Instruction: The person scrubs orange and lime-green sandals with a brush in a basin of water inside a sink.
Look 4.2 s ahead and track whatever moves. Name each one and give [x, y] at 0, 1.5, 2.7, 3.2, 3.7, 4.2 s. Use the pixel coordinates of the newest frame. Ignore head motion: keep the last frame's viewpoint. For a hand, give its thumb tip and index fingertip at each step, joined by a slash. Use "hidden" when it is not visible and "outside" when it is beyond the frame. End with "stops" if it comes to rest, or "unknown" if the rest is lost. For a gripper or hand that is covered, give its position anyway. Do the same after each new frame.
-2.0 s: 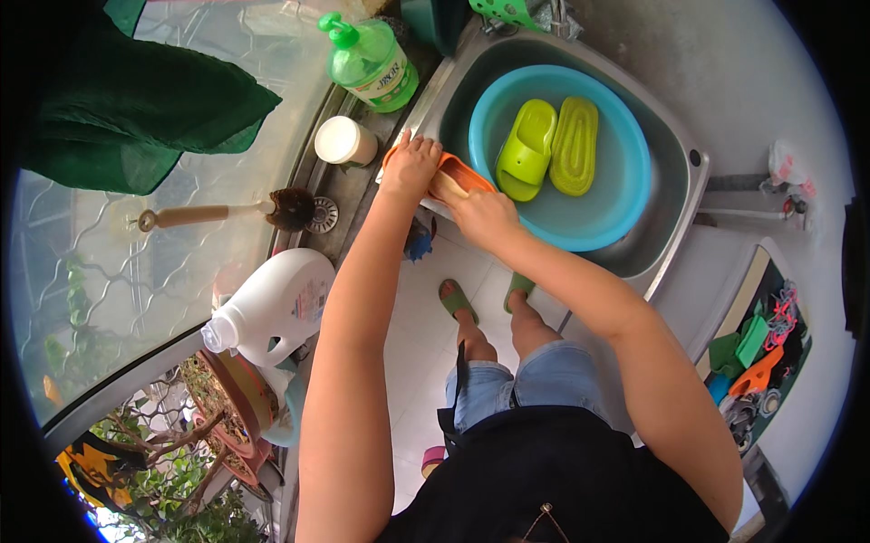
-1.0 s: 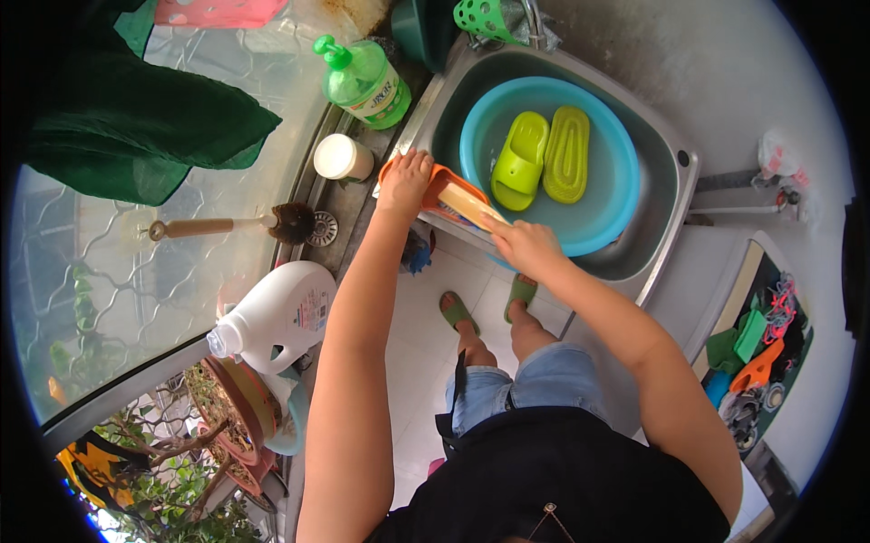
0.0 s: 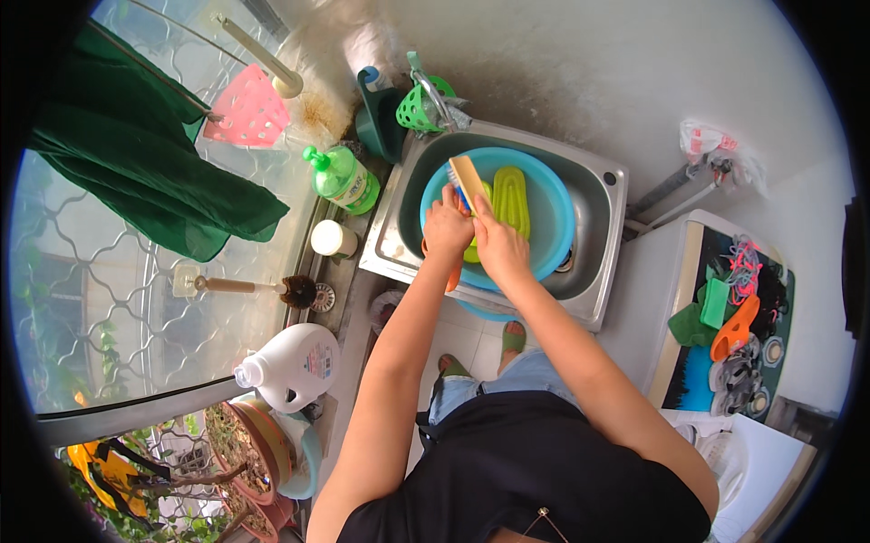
orange sandal: [449, 258] [464, 214] [412, 212] [440, 209] stops
wooden scrub brush with blue bristles: [470, 187] [524, 173] [442, 256] [453, 198] [461, 193] [465, 214]
left hand: [476, 211]/[450, 189] [456, 234]/[455, 239] [406, 220]/[431, 214] [441, 212]/[462, 211] [442, 212]/[462, 210] [437, 221]/[456, 219]
right hand: [476, 222]/[477, 198] [494, 214]/[529, 178] [458, 283]/[450, 255] [467, 235]/[465, 207] [474, 235]/[469, 205] [475, 252]/[473, 223]

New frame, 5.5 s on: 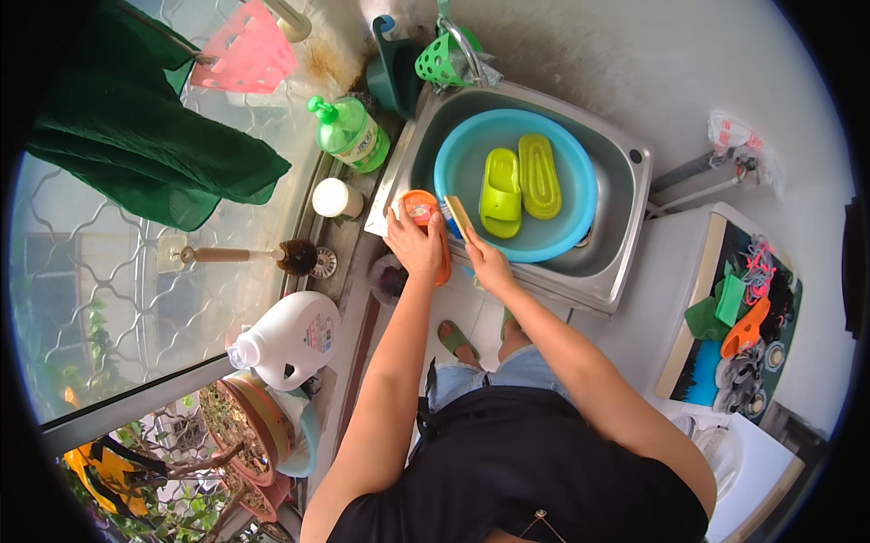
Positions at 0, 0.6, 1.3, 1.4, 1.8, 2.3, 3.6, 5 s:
wooden scrub brush with blue bristles: [461, 221] [455, 207] [432, 193] [446, 197] [421, 194] [431, 206] [423, 211] [438, 212]
left hand: [432, 219]/[401, 200] [423, 238]/[427, 218] [419, 237]/[421, 218] [418, 237]/[419, 219] [415, 232]/[409, 216] [415, 236]/[411, 220] [417, 233]/[384, 215] [416, 239]/[394, 215]
right hand: [468, 246]/[467, 229] [469, 226]/[463, 213] [445, 214]/[440, 202] [458, 220]/[455, 205] [430, 223]/[427, 206] [444, 235]/[438, 212] [452, 228]/[431, 214] [455, 234]/[442, 216]

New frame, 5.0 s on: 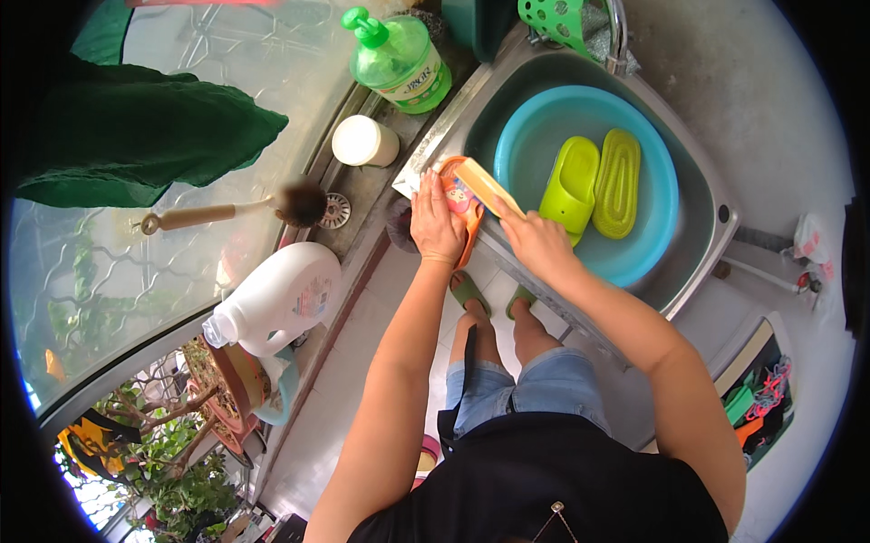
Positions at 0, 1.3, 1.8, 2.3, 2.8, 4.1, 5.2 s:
orange sandal: [462, 206] [615, 169] [611, 176] [637, 200] [621, 171] [533, 171] [537, 166]
wooden scrub brush with blue bristles: [488, 190] [649, 152] [697, 195] [706, 198] [679, 186] [606, 178] [604, 173]
lime-green sandal: [616, 183] [616, 183] [616, 183] [616, 183] [616, 183] [630, 170] [620, 165]
left hand: [452, 211]/[434, 176] [620, 160]/[625, 148] [575, 129]/[567, 121] [587, 199]/[595, 154] [605, 206]/[605, 165] [560, 167]/[550, 146] [559, 155]/[546, 136]
right hand: [501, 223]/[492, 196] [630, 191]/[643, 163] [660, 217]/[692, 207] [674, 206]/[697, 206] [641, 211]/[678, 198] [599, 204]/[621, 179] [597, 205]/[620, 177]

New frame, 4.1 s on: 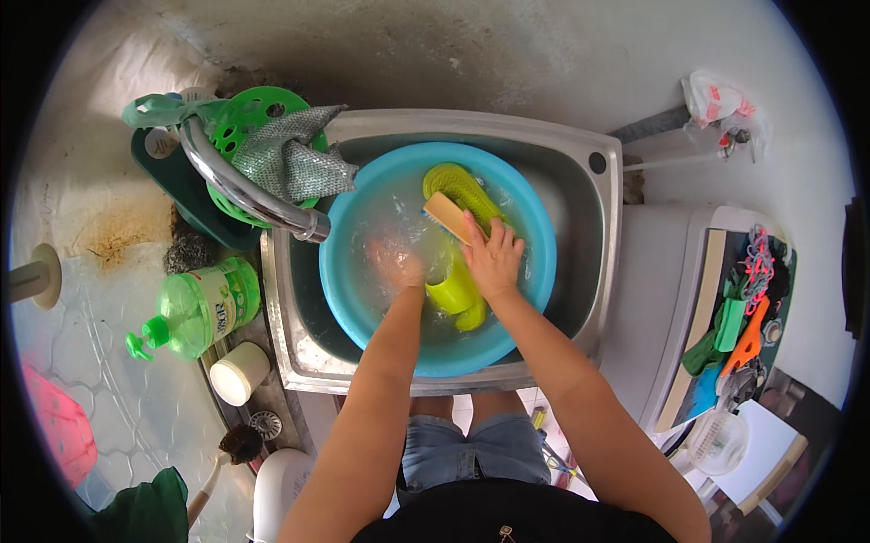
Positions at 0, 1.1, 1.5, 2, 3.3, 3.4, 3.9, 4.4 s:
orange sandal: [387, 258] [384, 258] [388, 264] [432, 271] [407, 257] [406, 259] [398, 254] [392, 251]
wooden scrub brush with blue bristles: [451, 219] [448, 216] [451, 212] [448, 210] [448, 291] [454, 296] [463, 289] [427, 296]
lime-green sandal: [466, 198] [459, 200] [464, 201] [466, 205] [475, 251] stops
left hand: [407, 235]/[386, 221] [396, 231]/[372, 222] [395, 225]/[365, 215] [436, 326]/[455, 318] [408, 258]/[402, 255] [398, 257]/[396, 246] [354, 252]/[391, 223] [356, 253]/[398, 224]
right hand: [464, 245]/[465, 211] [463, 248]/[464, 208] [459, 241]/[462, 203] [457, 239]/[461, 203] [480, 299]/[468, 267] [482, 308]/[470, 280] [497, 318]/[482, 285] [462, 314]/[450, 289]

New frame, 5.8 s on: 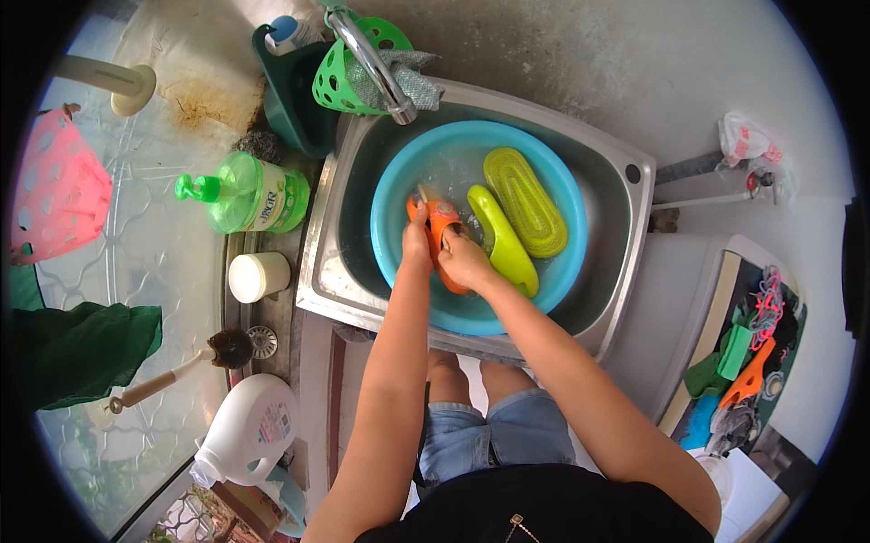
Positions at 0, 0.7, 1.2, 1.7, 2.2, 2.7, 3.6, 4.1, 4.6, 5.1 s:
orange sandal: [439, 238] [415, 209] [492, 190] [594, 222] [780, 348] [760, 369] stops
wooden scrub brush with blue bristles: [446, 231] [488, 251] [559, 231] [591, 292] [591, 292] [591, 292] [528, 218] [533, 207] [457, 250] [343, 248]
lime-green sandal: [503, 242] [503, 242] [503, 242] [503, 242] [503, 242] [503, 242] [472, 261] [404, 239] [350, 287] [353, 286]
left hand: [423, 202]/[426, 200] [381, 182]/[380, 158] [487, 192]/[501, 152] [557, 148]/[574, 136] [573, 213]/[566, 210] [467, 222]/[447, 206] [453, 238]/[448, 230] [381, 222]/[388, 215] [326, 268]/[335, 259] [332, 264]/[346, 249]
right hand: [442, 252]/[445, 226] [512, 295]/[501, 261] [534, 277]/[545, 251] [610, 275]/[602, 258] [763, 366]/[758, 359] [714, 362]/[731, 361] [515, 244]/[518, 240] [528, 244]/[534, 233] [477, 282]/[470, 257] [375, 280]/[364, 258]

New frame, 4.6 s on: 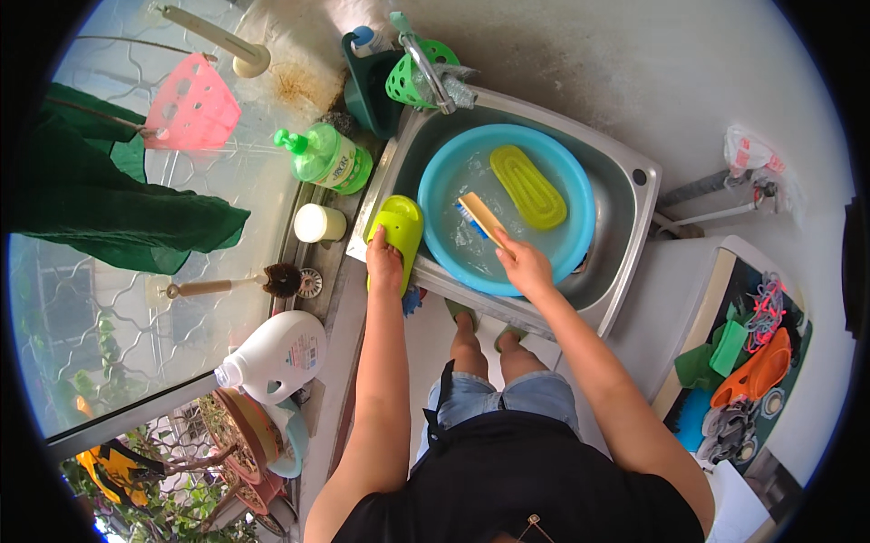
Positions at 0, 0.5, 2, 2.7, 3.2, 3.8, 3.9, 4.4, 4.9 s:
wooden scrub brush with blue bristles: [484, 220] [394, 208] [473, 215] [705, 331] [725, 386] [742, 361] [728, 375] [739, 367] [628, 286]
left hand: [378, 226]/[385, 222] [383, 224]/[396, 215] [378, 214]/[398, 212] [623, 272]/[628, 253] [699, 358]/[742, 319] [703, 361]/[735, 315] [701, 360]/[734, 312] [690, 346]/[721, 313] [414, 229]/[412, 220]
right hand: [498, 252]/[496, 231] [416, 239]/[410, 220] [479, 244]/[491, 217] [666, 349]/[694, 333] [690, 400]/[709, 384] [704, 380]/[721, 365] [695, 388]/[712, 373] [722, 373]/[722, 354] [634, 294]/[611, 308]

